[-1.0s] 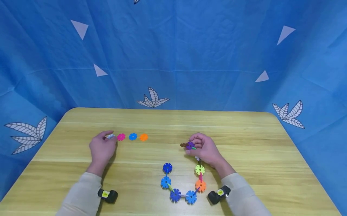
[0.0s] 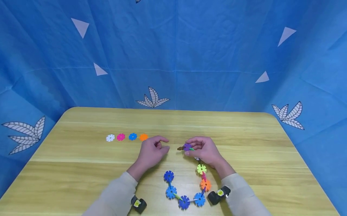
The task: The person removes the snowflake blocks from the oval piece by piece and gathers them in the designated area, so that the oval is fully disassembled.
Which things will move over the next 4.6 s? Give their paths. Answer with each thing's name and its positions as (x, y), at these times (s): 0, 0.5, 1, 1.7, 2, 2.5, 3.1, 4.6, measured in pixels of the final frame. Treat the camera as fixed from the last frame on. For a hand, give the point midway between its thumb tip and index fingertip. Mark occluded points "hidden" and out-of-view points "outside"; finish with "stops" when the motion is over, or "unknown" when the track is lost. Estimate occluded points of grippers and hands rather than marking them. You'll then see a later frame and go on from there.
brown snowflake block: (181, 148) (181, 147) (180, 148) (166, 143) (162, 141) (153, 137) stops
white snowflake block: (197, 158) (197, 158) (197, 158) (197, 156) (196, 158) (196, 157) (196, 157) (196, 149)
left hand: (170, 144) (181, 149) (182, 150) (167, 145) (163, 143) (155, 139) (154, 137) (179, 144)

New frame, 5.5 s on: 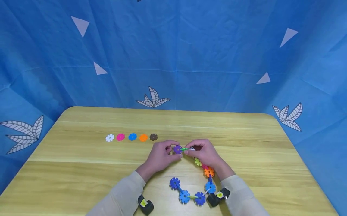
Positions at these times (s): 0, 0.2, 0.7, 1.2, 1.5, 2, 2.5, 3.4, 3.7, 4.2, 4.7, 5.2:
purple snowflake block: (178, 149) (178, 150) (172, 148) (160, 147) (153, 145) (132, 145) (114, 147) (107, 148) stops
left hand: (182, 149) (182, 150) (177, 149) (165, 147) (157, 145) (137, 145) (119, 146) (109, 147) (110, 146) (117, 149) (142, 149) (164, 151)

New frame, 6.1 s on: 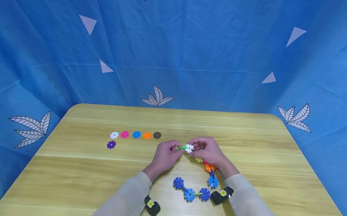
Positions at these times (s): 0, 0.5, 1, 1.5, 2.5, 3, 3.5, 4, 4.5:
green snowflake block: (183, 148) (182, 148) (177, 145) (165, 143) (133, 142) (126, 143) stops
white snowflake block: (189, 148) (189, 149) (195, 146) (196, 144) (193, 146) (194, 145) (193, 145) (191, 145) (190, 146)
left hand: (185, 150) (184, 150) (179, 148) (168, 145) (136, 143) (128, 143) (127, 143) (126, 139) (140, 138)
right hand: (190, 149) (190, 149) (194, 147) (196, 145) (194, 146) (194, 146) (193, 147) (191, 145) (192, 148)

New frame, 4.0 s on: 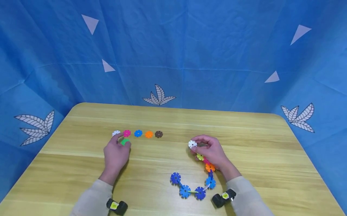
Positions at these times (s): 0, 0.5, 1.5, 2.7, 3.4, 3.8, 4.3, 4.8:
white snowflake block: (192, 145) (191, 145) (185, 146) (184, 148) (182, 148) (170, 143) (150, 141) (140, 141)
brown snowflake block: hidden (196, 150) (191, 149) stops
chain of colorful snowflake blocks: (210, 183) (212, 181) (212, 175) stops
left hand: (128, 138) (141, 137) (181, 144) (188, 148) (185, 147) (174, 143) (155, 140) (144, 141)
right hand: (193, 145) (194, 148) (192, 150) stops

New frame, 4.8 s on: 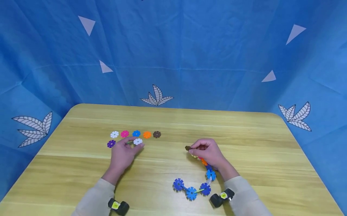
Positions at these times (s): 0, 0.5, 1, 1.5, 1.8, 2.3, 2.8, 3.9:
brown snowflake block: (188, 148) (188, 148) (188, 147) (186, 144) (182, 146) (180, 148) (178, 149) (176, 150)
yellow snowflake block: (195, 155) (195, 154) (194, 154) (192, 148) (188, 149) (187, 150) (185, 151) (182, 152)
chain of colorful snowflake blocks: (211, 175) (211, 175) (210, 175) (206, 171) (205, 169) (205, 169) (205, 169) (203, 166)
left hand: (142, 141) (139, 143) (138, 142) (139, 141) (147, 144) (169, 148) (182, 150) (178, 152)
right hand: (191, 150) (191, 150) (191, 150) (189, 149) (186, 149) (187, 151) (186, 152) (182, 152)

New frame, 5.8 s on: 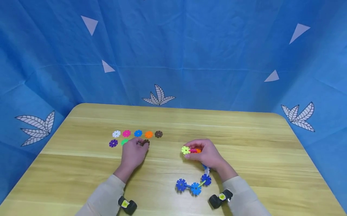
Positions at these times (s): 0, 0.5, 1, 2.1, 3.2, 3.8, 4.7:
yellow snowflake block: (185, 150) (186, 150) (185, 150) (182, 152) (181, 153) (182, 161) (188, 164)
left hand: (149, 144) (149, 142) (160, 146) (183, 152) (186, 153) (180, 152) (188, 165)

